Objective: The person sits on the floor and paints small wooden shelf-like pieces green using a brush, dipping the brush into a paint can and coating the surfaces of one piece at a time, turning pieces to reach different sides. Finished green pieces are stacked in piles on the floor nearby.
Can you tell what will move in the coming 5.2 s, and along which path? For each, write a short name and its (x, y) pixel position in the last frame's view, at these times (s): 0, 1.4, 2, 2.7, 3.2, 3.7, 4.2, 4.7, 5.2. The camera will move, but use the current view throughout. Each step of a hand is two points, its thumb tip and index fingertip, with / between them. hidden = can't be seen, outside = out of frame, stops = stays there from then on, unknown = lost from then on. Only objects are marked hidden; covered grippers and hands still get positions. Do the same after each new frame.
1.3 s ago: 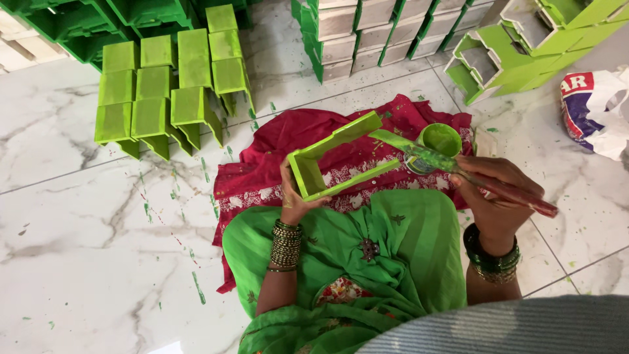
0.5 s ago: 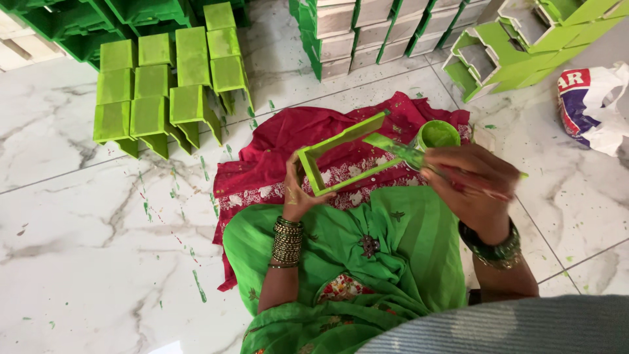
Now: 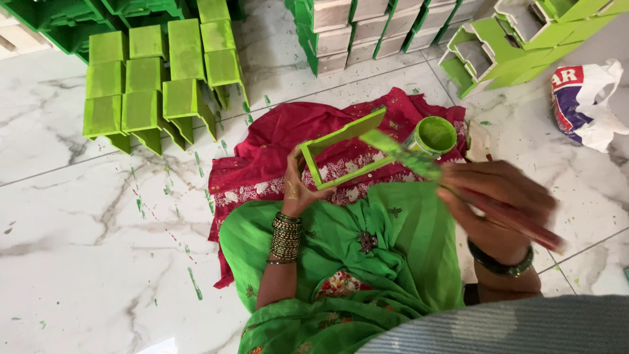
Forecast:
green U-shaped wooden shelf piece: (340, 151) (343, 155) (343, 156) (288, 154) (246, 168) (244, 178) (242, 180) (238, 176) (247, 178)
red-handled paintbrush: (454, 185) (431, 179) (440, 161) (455, 208) (358, 228) (332, 218) (334, 232) (359, 237) (336, 226)
left hand: (337, 187)/(300, 145) (336, 190)/(300, 147) (336, 191)/(300, 147) (262, 178)/(285, 155) (260, 169)/(286, 135) (262, 172)/(284, 142) (258, 174)/(281, 144) (257, 174)/(277, 143) (264, 172)/(285, 144)
right hand: (436, 186)/(454, 173) (417, 181)/(434, 171) (426, 158)/(440, 146) (512, 242)/(524, 231) (367, 242)/(380, 228) (327, 222)/(338, 208) (335, 242)/(342, 227) (371, 250)/(381, 233) (331, 233)/(341, 219)

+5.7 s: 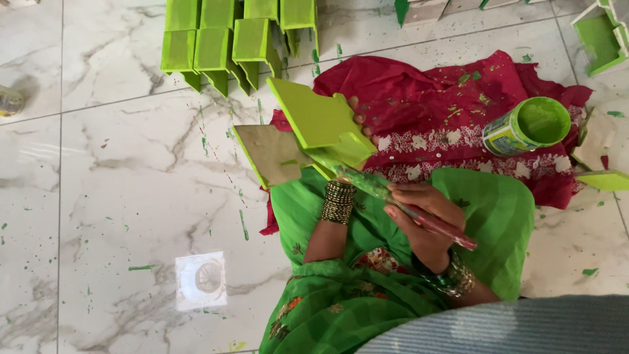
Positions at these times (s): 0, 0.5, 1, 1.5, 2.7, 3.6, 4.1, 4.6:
green U-shaped wooden shelf piece: (311, 131) (304, 130) (316, 130) (383, 105) (371, 107) (370, 105) (369, 103) (379, 103)
red-handled paintbrush: (389, 197) (407, 201) (457, 221) (585, 214) (465, 238) (474, 224) (473, 221) (506, 217)
left hand: (326, 126)/(353, 99) (319, 128)/(347, 98) (329, 124)/(352, 97) (379, 149)/(334, 108) (366, 131)/(324, 112) (382, 135)/(322, 110) (377, 133)/(324, 113) (363, 124)/(326, 119)
right hand: (386, 206)/(397, 193) (416, 213)/(430, 198) (476, 234)/(487, 218) (536, 266)/(570, 260) (486, 258)/(507, 251) (509, 247)/(518, 240) (506, 246)/(515, 246) (565, 261)/(579, 262)

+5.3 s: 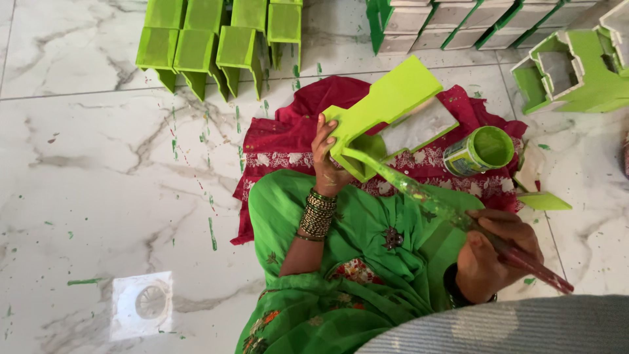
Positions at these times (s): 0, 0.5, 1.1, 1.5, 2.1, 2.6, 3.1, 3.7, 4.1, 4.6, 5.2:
green U-shaped wooden shelf piece: (383, 118) (381, 115) (371, 119) (304, 107) (295, 126) (303, 131) (306, 129) (314, 139) (313, 138) (304, 138) (290, 144)
red-handled paintbrush: (457, 218) (505, 210) (520, 227) (589, 220) (514, 167) (496, 169) (534, 193) (531, 199) (548, 192) (534, 186) (380, 206)
left hand: (365, 152)/(333, 137) (369, 154)/(332, 133) (356, 152)/(316, 133) (310, 152)/(308, 143) (284, 146)/(312, 127) (302, 147)/(323, 136) (304, 142)/(329, 130) (309, 141)/(344, 121) (306, 144)/(343, 120) (306, 137)/(337, 116) (295, 142)/(327, 114)
right hand: (476, 232)/(489, 225) (544, 250)/(559, 250) (565, 261)/(571, 258) (589, 228)/(617, 233) (510, 163)/(519, 163) (487, 166)/(497, 165) (545, 194)/(551, 198) (541, 200)/(548, 205) (555, 209)/(561, 210) (554, 209)/(558, 208) (388, 221)/(401, 212)

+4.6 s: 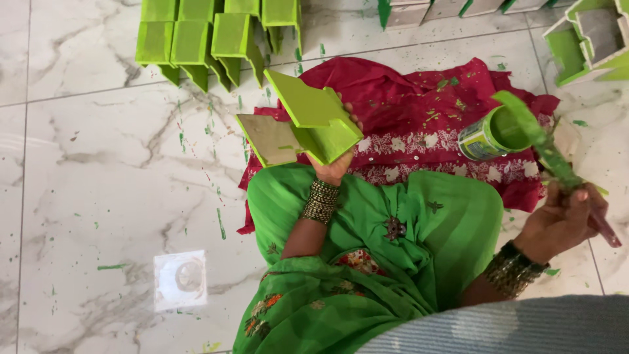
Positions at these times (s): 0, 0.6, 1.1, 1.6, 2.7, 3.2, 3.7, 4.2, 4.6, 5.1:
green U-shaped wooden shelf piece: (303, 124) (288, 131) (291, 139) (293, 141) (290, 139) (284, 138) (286, 136) (285, 135) (290, 136) (290, 132)
red-handled paintbrush: (560, 167) (379, 194) (370, 192) (379, 194) (385, 188) (400, 201) (377, 194) (379, 194) (374, 178) (398, 187)
left hand: (305, 123)/(337, 99) (293, 129)/(325, 97) (301, 128)/(328, 99) (302, 128)/(328, 99) (303, 127)/(327, 99) (298, 128)/(321, 97) (304, 125)/(323, 96) (300, 127)/(321, 96) (303, 127)/(328, 99) (301, 124)/(329, 97)
right hand: (582, 193)/(588, 191) (388, 209)/(402, 200) (371, 199)/(385, 190) (381, 204)/(396, 193) (384, 195)/(397, 186) (409, 215)/(425, 202) (383, 206)/(396, 193) (388, 207)/(398, 192) (368, 187)/(382, 175) (407, 203)/(421, 187)

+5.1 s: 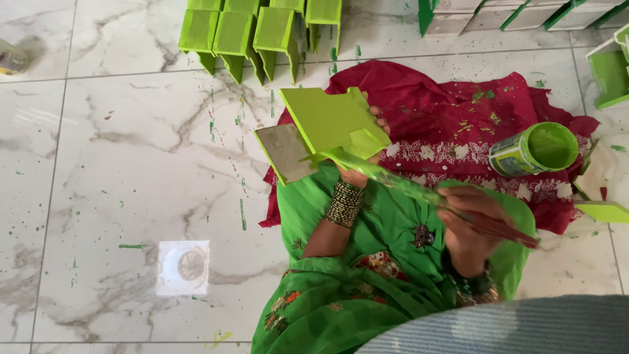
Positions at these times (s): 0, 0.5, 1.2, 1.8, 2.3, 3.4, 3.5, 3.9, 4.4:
green U-shaped wooden shelf piece: (321, 131) (322, 126) (389, 94) (428, 112) (431, 116) (427, 114) stops
red-handled paintbrush: (430, 197) (432, 221) outside (513, 193) (521, 200) (493, 196) (472, 189) (510, 246) (452, 195)
left hand: (334, 124)/(365, 99) (329, 124)/(360, 99) (390, 132)/(344, 96) (393, 145)/(392, 120) (389, 141)/(398, 124) (386, 141)/(390, 123) (385, 141)/(389, 124) (389, 143)/(389, 123) (392, 147)/(383, 125)
right hand: (439, 213)/(456, 199) (444, 238)/(460, 224) outside (498, 198)/(517, 191) (512, 209)/(527, 200) (471, 194)/(487, 186) (451, 188)/(467, 181) (489, 247)/(507, 238) (432, 193)/(442, 186)

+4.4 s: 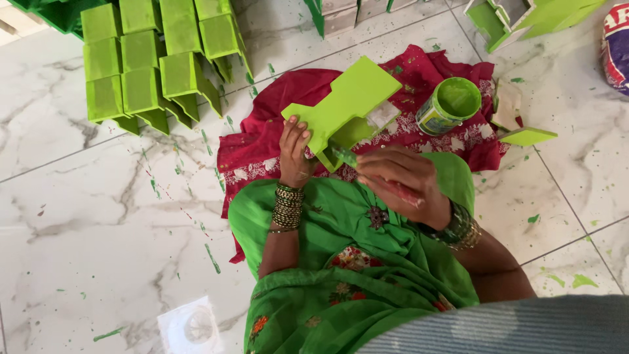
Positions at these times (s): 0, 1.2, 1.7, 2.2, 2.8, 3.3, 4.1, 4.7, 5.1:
green U-shaped wooden shelf piece: (342, 110) (336, 105) (329, 114) (331, 119) (336, 113) (340, 109) stops
red-handled paintbrush: (374, 174) (494, 178) (485, 100) (468, 107) (513, 131) (474, 137) (438, 143) (441, 143) (436, 132)
left hand: (327, 146)/(308, 131) (325, 144)/(303, 128) (316, 148)/(296, 132) (316, 153)/(300, 134) (322, 148)/(307, 130) (326, 145)/(311, 126) (323, 145)/(318, 129) stops
right hand: (358, 177)/(362, 169) (480, 180)/(501, 166) (480, 94)/(487, 91) (459, 105)/(465, 102) (529, 133)/(533, 131) (484, 150)/(498, 138) (435, 152)/(443, 143) (438, 148)/(446, 140) (429, 139)/(436, 130)

